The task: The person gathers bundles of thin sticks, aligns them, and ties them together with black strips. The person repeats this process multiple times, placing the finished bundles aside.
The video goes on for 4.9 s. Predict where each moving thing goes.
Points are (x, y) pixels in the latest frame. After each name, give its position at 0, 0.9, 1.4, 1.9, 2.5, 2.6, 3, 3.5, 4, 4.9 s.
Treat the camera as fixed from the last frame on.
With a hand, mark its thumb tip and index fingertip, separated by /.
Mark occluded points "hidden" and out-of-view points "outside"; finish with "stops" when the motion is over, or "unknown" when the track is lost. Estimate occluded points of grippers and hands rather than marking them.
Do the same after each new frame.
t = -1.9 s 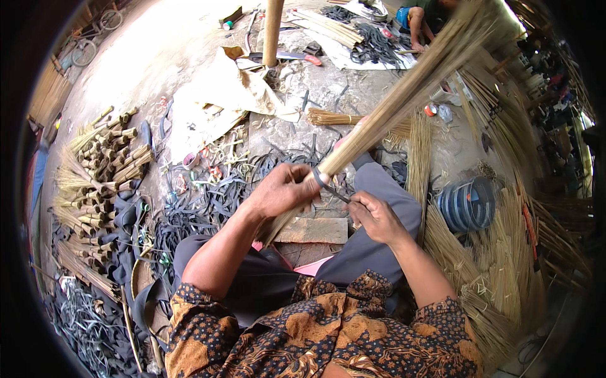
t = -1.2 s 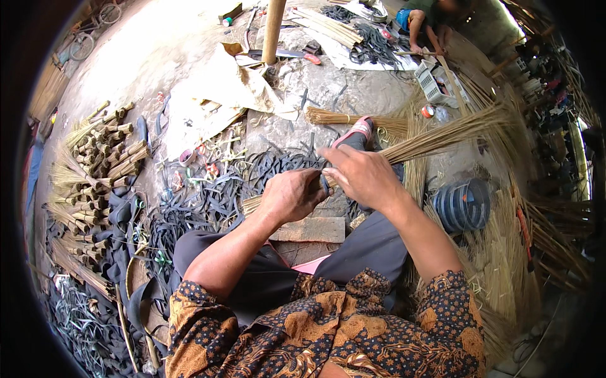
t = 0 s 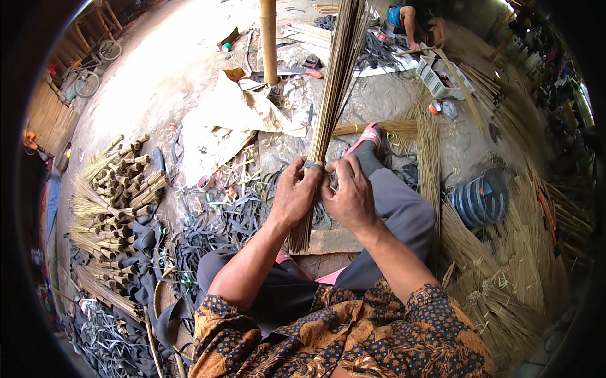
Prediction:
brown bundle of thin sticks: (331, 99) (290, 106) (298, 114) (283, 152) (271, 149) (241, 139) (66, 179) hidden hidden hidden
black rubber strip: (314, 165) (336, 184) (348, 219) hidden hidden hidden hidden hidden hidden hidden
greenish bundle of thin sticks: (429, 161) (429, 161) (429, 161) (429, 161) (429, 161) (429, 161) (429, 161) (429, 161) (429, 161) (446, 182)
left hand: (318, 166)/(320, 165) (342, 137)/(338, 150) (356, 134)/(345, 143) (328, 201)/(324, 211) (325, 209)/(315, 206) (301, 196)/(292, 193) (91, 182)/(99, 188) (215, 153)/(214, 157) (210, 162)/(210, 165) (211, 173)/(209, 177)
right hand: (327, 176)/(332, 167) (331, 211)/(344, 199) (331, 252)/(328, 233) (387, 212)/(384, 206) (377, 222)/(379, 215) (378, 221)/(379, 215) (378, 220)/(379, 214) (444, 244)/(448, 244) (413, 230)/(438, 233) (410, 235)/(425, 232)

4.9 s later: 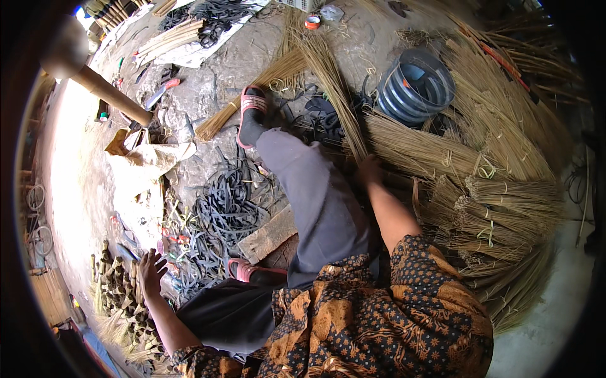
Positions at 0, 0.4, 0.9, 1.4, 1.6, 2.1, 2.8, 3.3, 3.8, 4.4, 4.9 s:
greenish bundle of thin sticks: (343, 109) (352, 127) (238, 162) (206, 198) (212, 195) (216, 194) (148, 221) (179, 171) (211, 202) (212, 199) (219, 188)
small bunch of thin sticks: hidden hidden hidden hidden hidden (260, 155) (347, 111) (317, 116) stops
left hand: (149, 250)/(154, 249) (149, 230)/(151, 226) (296, 165)/(299, 164) (265, 184)/(265, 180) (265, 186)/(265, 181) (264, 187)/(266, 185) (141, 213)/(150, 219) (228, 207)/(224, 209) (262, 212)/(250, 200) (272, 207)/(263, 195) (294, 210)/(287, 206)
right hand: (356, 168)/(372, 155) (358, 167)/(363, 157) (309, 213)/(303, 195) (279, 203)/(283, 196) (281, 198)/(287, 195) (284, 191)/(288, 198) (365, 148)/(373, 145) (187, 215)/(178, 143) (219, 229)/(214, 221) (233, 217)/(229, 209) (237, 197)/(238, 194)

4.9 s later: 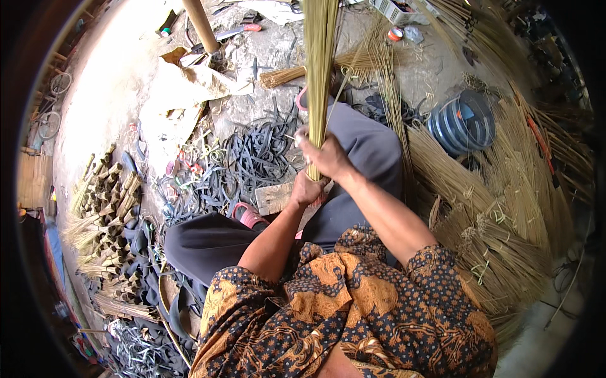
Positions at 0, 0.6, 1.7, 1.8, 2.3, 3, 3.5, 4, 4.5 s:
greenish bundle of thin sticks: (318, 104) (322, 87) (321, 79) (305, 85) (298, 95) (284, 98) (299, 97) (363, 85) (358, 75)
small bunch of thin sticks: hidden hidden hidden hidden hidden (352, 100) (396, 119) (388, 92) (388, 92)
left hand: (330, 177)/(323, 172) (341, 169)/(333, 171) (333, 170)/(329, 171) (327, 166)/(323, 167) (322, 161)/(318, 162) (313, 155)/(311, 160) (318, 159)/(310, 165) (346, 170)/(339, 153) (342, 172)/(330, 165)
right hand: (298, 136)/(298, 134) (303, 110)/(297, 110) (305, 115)/(306, 123) (311, 121)/(308, 125) (312, 141)/(309, 145) (348, 128)/(345, 134) (401, 153)/(415, 150) (332, 93)/(329, 95) (327, 92)/(317, 89)

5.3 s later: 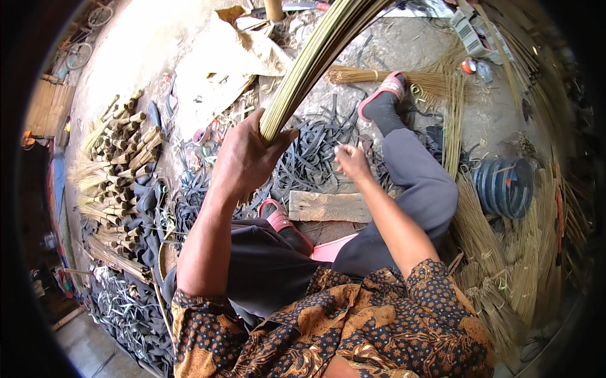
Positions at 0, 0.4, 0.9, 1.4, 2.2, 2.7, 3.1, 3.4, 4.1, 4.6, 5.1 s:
greenish bundle of thin sticks: (298, 80) (257, 78) (281, 65) (376, 69) (361, 78) (424, 185) (386, 94) (389, 100) (398, 93) (398, 96) (364, 90)
black rubber strip: hidden (312, 172) (324, 179) (307, 164) (305, 146) (342, 214) (320, 161) (306, 157) (326, 165) (319, 163) (314, 144)
left hand: (297, 132)/(277, 127) (260, 130)/(245, 127) (262, 134)/(245, 131) (299, 143)/(282, 134) (297, 150)/(284, 145) (343, 259)/(334, 246) (325, 175)/(313, 170) (315, 171)/(310, 162) (328, 190)/(321, 176) (330, 181)/(310, 176) (310, 153)/(301, 140)
right hand: (333, 148)/(334, 151) (311, 171)/(316, 169) (325, 173)/(318, 164) (328, 166)/(326, 168) (315, 164)/(315, 175) (339, 185)/(341, 178) (328, 168)/(337, 157) (299, 159)/(305, 165) (361, 196)/(361, 190) (340, 174)/(345, 166) (312, 157)/(311, 160)

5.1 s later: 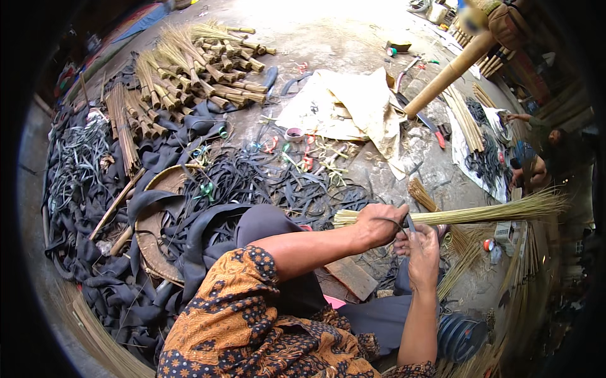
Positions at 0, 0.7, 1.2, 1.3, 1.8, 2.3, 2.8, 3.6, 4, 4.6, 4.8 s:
greenish bundle of thin sticks: (454, 216) (475, 215) (485, 215) (484, 217) (483, 217) (472, 208) (494, 256) (470, 231) (478, 197) stops
black rubber strip: (410, 222) (414, 229) (421, 229) (420, 236) (424, 232) (415, 222) (420, 258) (409, 231) (426, 218) (426, 218) (433, 217)
left hand: (394, 225)/(396, 213) (402, 247)/(402, 238) (408, 250)/(405, 237) (404, 261)/(402, 253) (414, 253)/(414, 233) (414, 223)/(393, 214) (428, 268)/(424, 268) (409, 243)/(401, 225) (429, 225)/(423, 219) (425, 226)/(422, 220) (430, 229)/(434, 210)
right hand: (414, 229)/(407, 230) (416, 249)/(410, 246) (426, 242)/(422, 228) (426, 244)/(418, 229) (429, 242)/(421, 233) (421, 262)/(413, 267) (431, 257)/(429, 246) (418, 242)/(418, 247) (422, 237)/(429, 240) (433, 231)/(445, 226) (421, 243)/(438, 229)

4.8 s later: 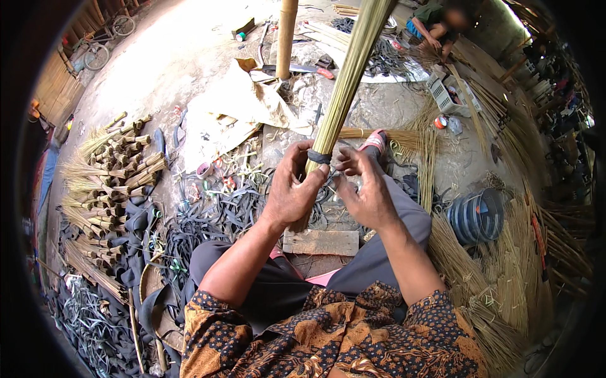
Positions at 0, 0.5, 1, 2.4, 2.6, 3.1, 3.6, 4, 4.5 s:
greenish bundle of thin sticks: (341, 99) (315, 113) (296, 142) (55, 182) (56, 219) hidden hidden hidden hidden
black rubber strip: (319, 157) (332, 199) (325, 217) (71, 186) (73, 225) hidden hidden hidden hidden
left hand: (326, 169)/(320, 148) (351, 141)/(340, 150) (328, 183)/(323, 194) (73, 203)/(75, 207) (104, 210)/(108, 209) (260, 127)/(261, 131) (294, 144)/(289, 153) (291, 139)/(289, 141) (286, 134)/(281, 137)
right hand: (332, 185)/(339, 161) (325, 251)/(329, 247) (389, 212)/(386, 199) (400, 215)/(398, 215) (391, 219)/(392, 217) (391, 230)/(393, 227) (433, 232)/(437, 227) (465, 296)/(471, 296) outside

